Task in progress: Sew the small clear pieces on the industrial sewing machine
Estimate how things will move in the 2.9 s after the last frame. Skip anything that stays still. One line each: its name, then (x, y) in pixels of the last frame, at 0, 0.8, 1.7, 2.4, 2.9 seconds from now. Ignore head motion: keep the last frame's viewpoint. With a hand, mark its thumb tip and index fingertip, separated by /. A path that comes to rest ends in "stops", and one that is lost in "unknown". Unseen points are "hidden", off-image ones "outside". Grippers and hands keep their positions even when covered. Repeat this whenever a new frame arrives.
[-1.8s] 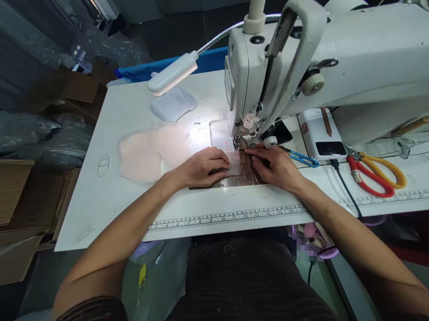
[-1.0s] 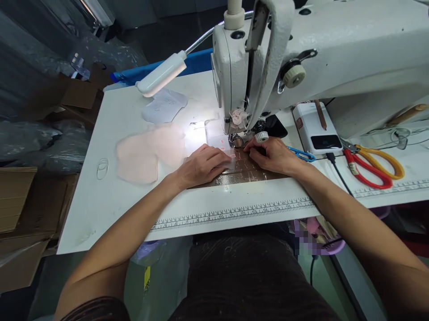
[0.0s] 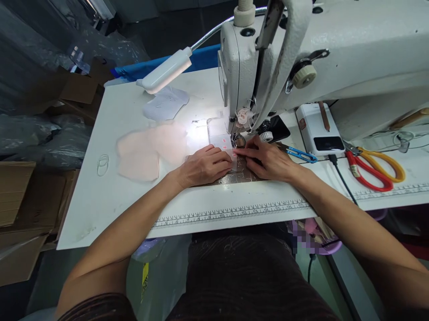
small clear mesh piece: (231, 157) (232, 159) (229, 151) (229, 147) (226, 142)
left hand: (230, 168)/(230, 169) (230, 178)/(231, 174) (228, 173)/(232, 160) (228, 169)/(231, 150) (229, 167)/(230, 146)
right hand: (246, 162)/(233, 154) (246, 164)/(232, 161) (243, 162)/(233, 156) (247, 157)/(236, 148) (249, 139)/(252, 149)

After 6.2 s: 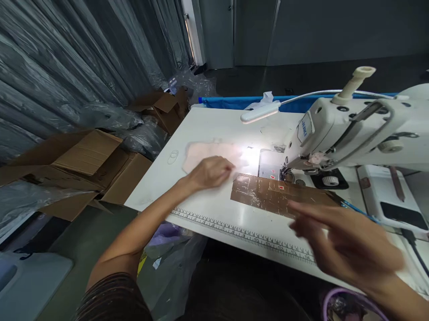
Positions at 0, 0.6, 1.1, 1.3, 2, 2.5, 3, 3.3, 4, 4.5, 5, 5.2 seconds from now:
small clear mesh piece: (236, 177) (273, 188) (278, 184) (279, 183) (286, 193) (269, 191) (264, 190) (264, 190) (267, 191) stops
left hand: (231, 173)/(230, 173) (269, 185)/(266, 176) (267, 168)/(259, 170) (264, 165)/(256, 167) (276, 215)/(285, 197) (270, 188)/(264, 173) (268, 183)/(261, 167) (265, 183)/(259, 169) (265, 210)/(264, 210) (262, 204)/(264, 206) (264, 203)/(263, 207) (266, 203)/(266, 204)
right hand: (291, 220)/(287, 201) (286, 200)/(282, 191) (297, 178)/(296, 187) (298, 174)/(296, 184) (298, 188)/(299, 186) (285, 184)/(280, 179) (283, 199)/(274, 190) (284, 196)/(273, 187) stops

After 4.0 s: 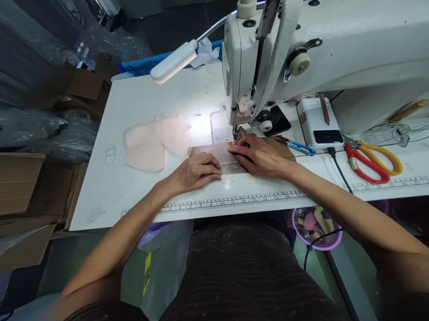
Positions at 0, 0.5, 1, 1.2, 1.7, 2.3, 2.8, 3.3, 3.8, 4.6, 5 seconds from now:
left hand: (221, 177)/(221, 177) (216, 173)/(219, 174) (219, 171)/(219, 175) (220, 170)/(220, 172) (226, 175)/(225, 176) (224, 176)/(224, 177) (226, 177)/(225, 178) (225, 175)/(223, 177) (225, 176)/(223, 177) (225, 176)/(223, 176) (223, 157)/(222, 153)
right hand: (237, 157)/(227, 152) (237, 156)/(227, 151) (236, 155)/(229, 151) (238, 155)/(228, 150) (239, 156)/(227, 150) (242, 155)/(229, 149) (236, 156)/(225, 154) (241, 158)/(227, 156) (240, 165)/(228, 161) stops

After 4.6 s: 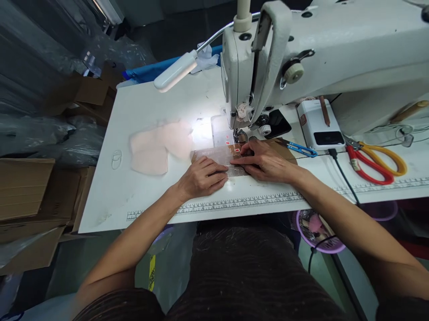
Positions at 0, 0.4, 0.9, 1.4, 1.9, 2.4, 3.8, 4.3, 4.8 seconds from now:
small clear mesh piece: (222, 160) (225, 158) (226, 157) (229, 155) (229, 152) (229, 153) (230, 155) (232, 155) (231, 152)
left hand: (227, 179)/(225, 179) (224, 160)/(224, 157) (226, 158)/(225, 151) (229, 158)/(229, 150) (232, 151)/(232, 144) (232, 154)/(233, 145) (234, 153)/(233, 146) (232, 157)/(234, 151) (232, 149)/(233, 143)
right hand: (243, 166)/(230, 165) (243, 165)/(230, 166) (243, 166)/(231, 166) (243, 166)/(232, 165) (245, 161)/(233, 159) (244, 160)/(232, 158) (245, 160)/(233, 158) (246, 159)/(232, 153) (246, 158)/(231, 149)

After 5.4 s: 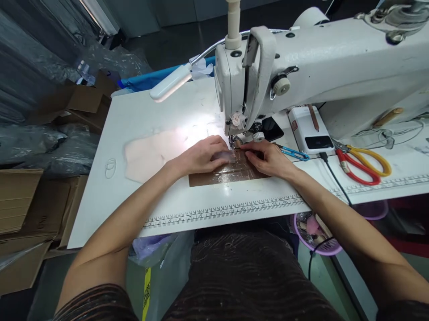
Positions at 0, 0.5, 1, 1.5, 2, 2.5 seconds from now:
left hand: (227, 159)/(230, 153) (228, 156)/(228, 158) (229, 160)/(231, 161) (229, 160)/(230, 161) (228, 169)/(230, 164) (227, 167)/(231, 157)

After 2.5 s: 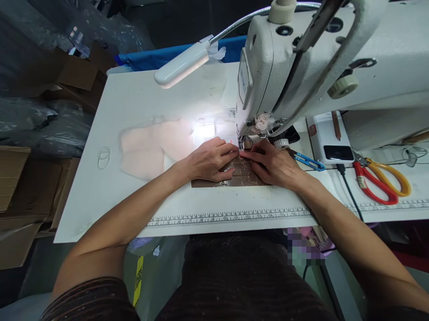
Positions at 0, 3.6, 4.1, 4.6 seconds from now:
small clear mesh piece: (235, 150) (208, 99) hidden hidden
left hand: (234, 170)/(239, 159) (202, 103)/(207, 102) (193, 114)/(197, 114) (133, 140)/(138, 143)

